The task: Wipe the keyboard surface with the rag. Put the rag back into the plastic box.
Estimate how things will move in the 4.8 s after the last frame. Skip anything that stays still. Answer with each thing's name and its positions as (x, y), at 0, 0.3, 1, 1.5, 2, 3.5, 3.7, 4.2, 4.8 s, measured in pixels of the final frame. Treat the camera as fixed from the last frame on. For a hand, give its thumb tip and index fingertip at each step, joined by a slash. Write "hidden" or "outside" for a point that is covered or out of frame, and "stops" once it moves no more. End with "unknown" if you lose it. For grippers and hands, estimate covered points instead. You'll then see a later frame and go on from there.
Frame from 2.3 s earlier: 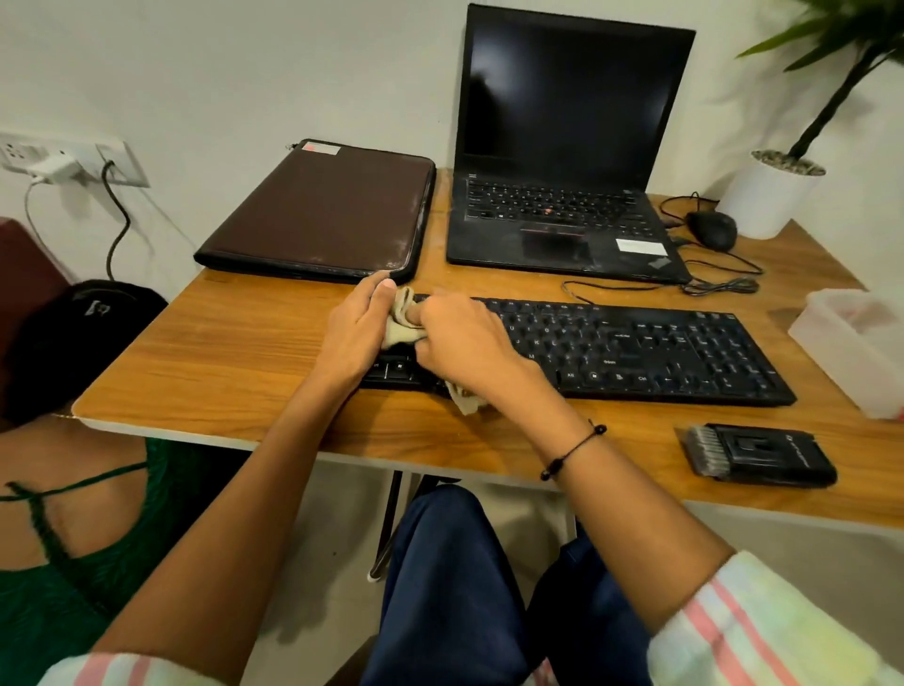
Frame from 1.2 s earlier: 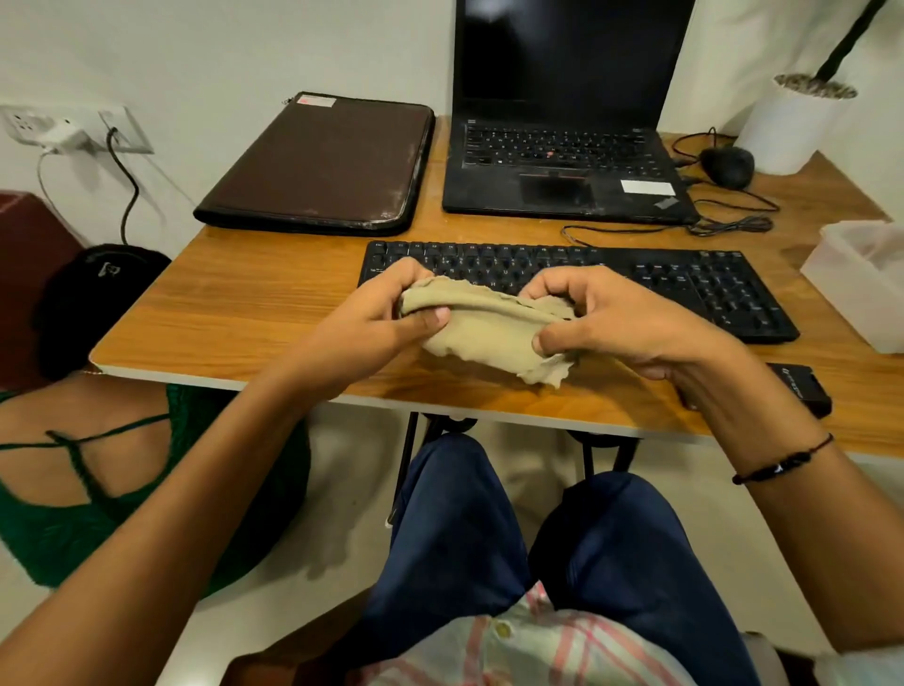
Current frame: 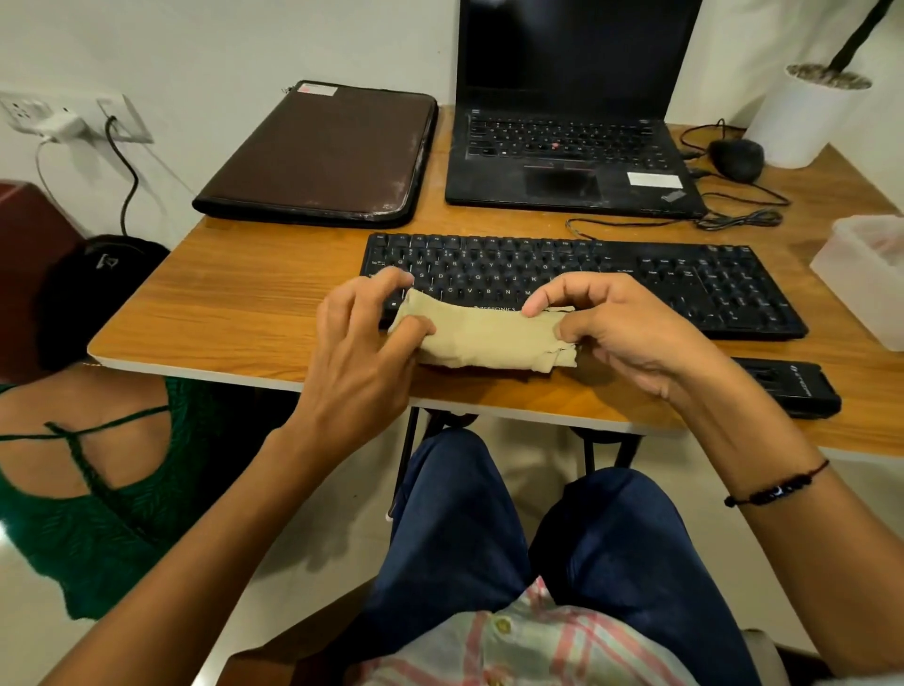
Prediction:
beige cloth rag: (487, 337) (489, 371) (486, 369) (486, 369) (486, 369) (482, 372) (569, 319) outside (879, 289)
black external keyboard: (579, 276) (579, 276) (580, 280) (581, 274) (601, 240) (608, 238) stops
left hand: (410, 337)/(417, 318) (429, 405)/(433, 379) (414, 302)/(425, 258) (412, 313)/(422, 252) (444, 277)/(451, 223) (451, 366)/(444, 347) (522, 298)/(524, 292) (894, 174)/outside (892, 238)/(883, 242)
right hand: (554, 339)/(523, 314) (559, 351)/(538, 329) (604, 292)/(598, 268) (691, 310)/(682, 268) (709, 275)/(705, 238) (504, 371)/(520, 362) (589, 329)/(606, 321) outside outside

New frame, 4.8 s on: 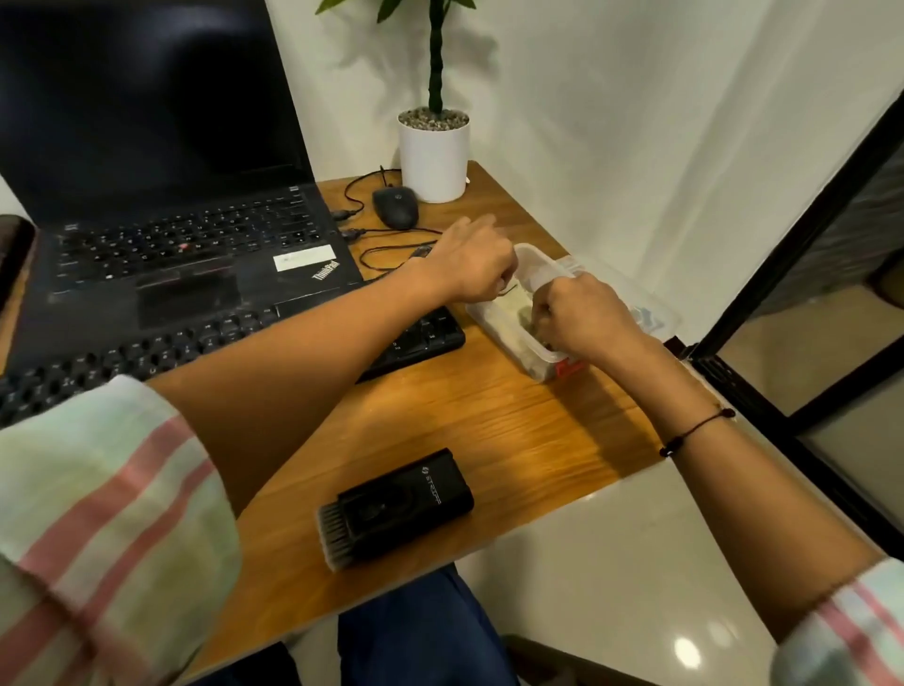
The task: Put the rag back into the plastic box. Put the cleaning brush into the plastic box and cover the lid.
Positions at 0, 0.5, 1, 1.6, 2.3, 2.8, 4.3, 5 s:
black cleaning brush: (395, 508) (395, 508) (333, 497) (228, 452) (246, 457) (407, 363) (527, 299) (527, 299)
clear plastic box lid: (633, 300) (633, 300) (633, 300) (633, 300) (633, 300) (633, 300) (620, 303) (527, 265)
left hand: (504, 267)/(506, 268) (438, 288)/(440, 285) (328, 532)/(340, 457) (219, 414)/(240, 400) (226, 418)/(249, 410) (388, 345)/(393, 347) (521, 307)/(516, 292) (516, 308)/(478, 247)
right hand: (529, 304)/(535, 313) (442, 371)/(437, 365) (320, 536)/(342, 469) (242, 391)/(227, 397) (252, 423)/(246, 379) (385, 391)/(436, 305) (620, 312)/(654, 314) (535, 313)/(533, 283)

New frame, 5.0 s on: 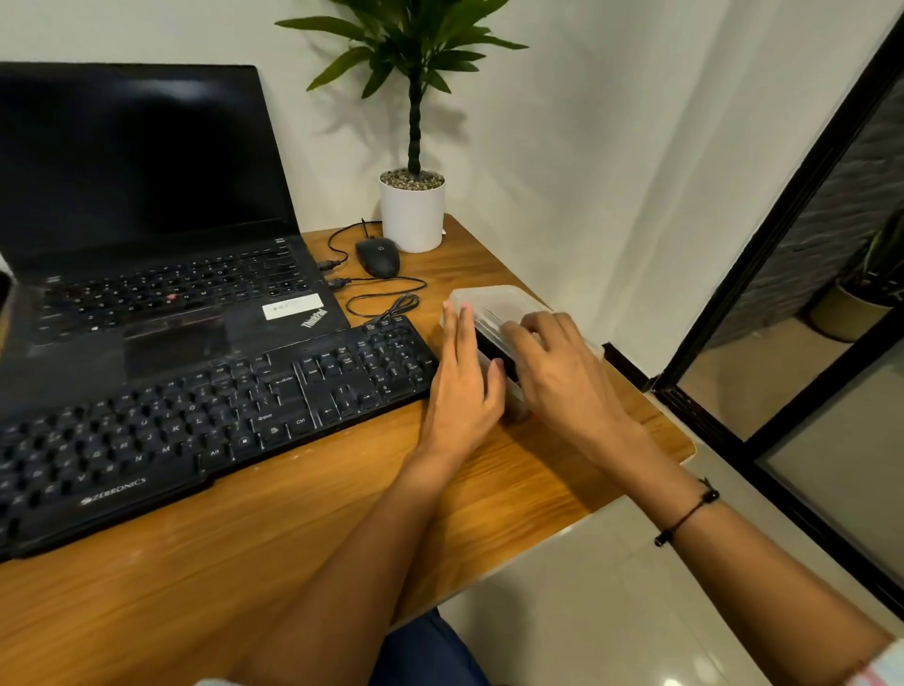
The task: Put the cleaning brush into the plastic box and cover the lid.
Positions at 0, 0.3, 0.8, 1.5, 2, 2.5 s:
clear plastic box lid: (506, 314) (507, 329) (506, 335) (518, 337) (515, 340) (527, 339)
left hand: (498, 353)/(462, 298) (484, 357)/(476, 307) (487, 358)/(476, 315) (510, 358)/(489, 336) (508, 355)/(491, 334) (503, 325)/(494, 316)
right hand: (515, 357)/(512, 330) (502, 386)/(489, 334) (505, 408)/(488, 335) (567, 369)/(581, 355) (574, 382)/(558, 361) (503, 270)/(510, 285)

